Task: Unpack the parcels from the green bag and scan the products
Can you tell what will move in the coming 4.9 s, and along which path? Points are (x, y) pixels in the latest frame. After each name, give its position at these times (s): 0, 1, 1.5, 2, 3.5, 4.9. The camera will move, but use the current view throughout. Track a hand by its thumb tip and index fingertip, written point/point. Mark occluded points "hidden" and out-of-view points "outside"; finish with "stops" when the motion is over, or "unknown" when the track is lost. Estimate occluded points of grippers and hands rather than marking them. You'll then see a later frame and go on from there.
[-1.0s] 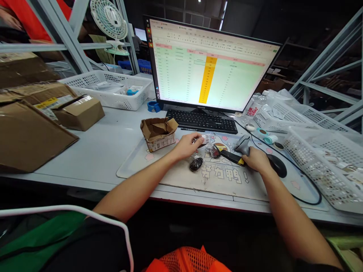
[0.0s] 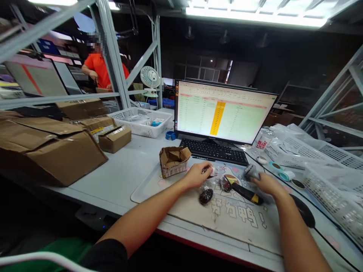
small dark product in labelled plastic bag: (210, 171) (216, 177) (212, 164) (201, 148) (197, 158) (197, 160)
reddish-brown product in clear bag: (226, 184) (226, 184) (226, 184) (226, 184) (204, 164) (187, 169)
grey barcode scanner: (252, 175) (257, 181) stops
black computer mouse: (303, 212) (303, 212) (303, 212) (292, 196) (294, 196) (298, 197)
left hand: (212, 165)/(212, 168) (219, 175)/(217, 175) (215, 163)/(210, 167) (200, 149)/(197, 156) (208, 168)/(205, 161) (243, 159)/(238, 147)
right hand: (249, 174)/(254, 174) (221, 174)/(224, 180) (259, 168)/(257, 165) (284, 194)/(285, 184) (286, 194)/(285, 189) (290, 196)/(287, 190)

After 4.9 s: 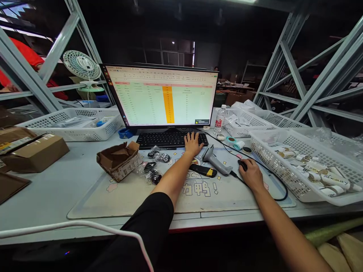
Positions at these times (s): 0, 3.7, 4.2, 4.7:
small dark product in labelled plastic bag: (159, 156) outside (80, 119) hidden
dark oval product in clear bag: (154, 177) (3, 111) hidden hidden
reddish-brown product in clear bag: (149, 168) (25, 118) hidden hidden
black computer mouse: (243, 165) hidden hidden (194, 184)
left hand: (203, 144)/(198, 134) outside (89, 113)/(77, 116) (110, 181)/(72, 155)

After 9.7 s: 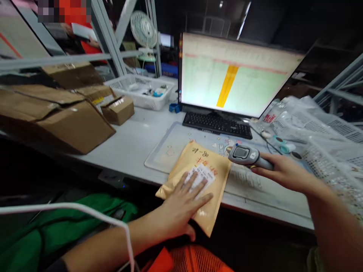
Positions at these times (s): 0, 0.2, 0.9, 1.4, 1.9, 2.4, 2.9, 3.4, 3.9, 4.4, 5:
grey barcode scanner: (248, 156) (262, 149) hidden hidden (270, 165) stops
black and yellow utility knife: (245, 161) (245, 161) (245, 161) (245, 161) (238, 156) (243, 135) (194, 144) (229, 130) (241, 160) (253, 175) (253, 175)
tan Sbeauty padded envelope: (197, 184) (195, 181) (187, 173) (188, 175) (188, 161) (176, 144) (181, 150) (180, 148) (179, 149) (182, 159) (177, 156)
left hand: (194, 238)/(214, 199) (181, 205)/(204, 185) (176, 184)/(189, 173) (177, 185)/(190, 173) (171, 171)/(177, 163) (157, 128)/(154, 126) (158, 140)/(162, 138) (153, 138)/(158, 138) (179, 131)/(179, 133) (188, 140)/(187, 146) (181, 132)/(182, 139)
right hand: (251, 169)/(248, 163) (260, 157)/(262, 151) (252, 137)/(251, 132) (230, 134)/(234, 130) (236, 158)/(236, 154) (239, 137)/(234, 129) (193, 143)/(186, 137) (227, 132)/(225, 126) (238, 158)/(238, 153) (196, 159)/(190, 146) (185, 145)/(181, 143)

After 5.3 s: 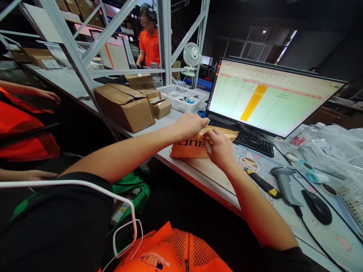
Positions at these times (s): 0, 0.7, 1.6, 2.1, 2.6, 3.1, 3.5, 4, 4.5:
tan Sbeauty padded envelope: (199, 144) (194, 141) (194, 146) (203, 152) (202, 149) (210, 147) (206, 155) (199, 154) (189, 152)
flat white Sbeauty package: hidden hidden (197, 141) (206, 142) (204, 141) (200, 145) (202, 154) (204, 154) (200, 153)
left hand: (203, 125)/(202, 127) (206, 122)/(199, 123) (193, 115)/(188, 123) (196, 122)/(190, 132) (195, 123)/(190, 131) (195, 121)/(189, 130) (207, 126)/(200, 133) (208, 125)/(201, 131) (176, 134)/(177, 143)
right hand: (205, 138)/(202, 139) (215, 163)/(222, 156) (229, 164)/(231, 174) (226, 150)/(232, 148) (238, 149)/(236, 152) (244, 144)/(257, 139) (209, 146)/(210, 146) (210, 151)/(210, 148) (209, 147)/(211, 147)

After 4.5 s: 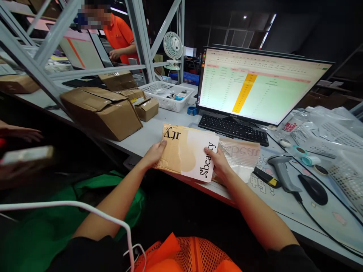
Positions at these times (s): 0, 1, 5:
tan Sbeauty padded envelope: (184, 155) (174, 137) hidden
flat white Sbeauty package: (196, 154) (200, 146) (215, 151)
left hand: (167, 138)/(170, 146) (172, 119)/(170, 125) (172, 131)/(165, 124)
right hand: (205, 148)/(207, 146) (213, 143)/(215, 142) unknown

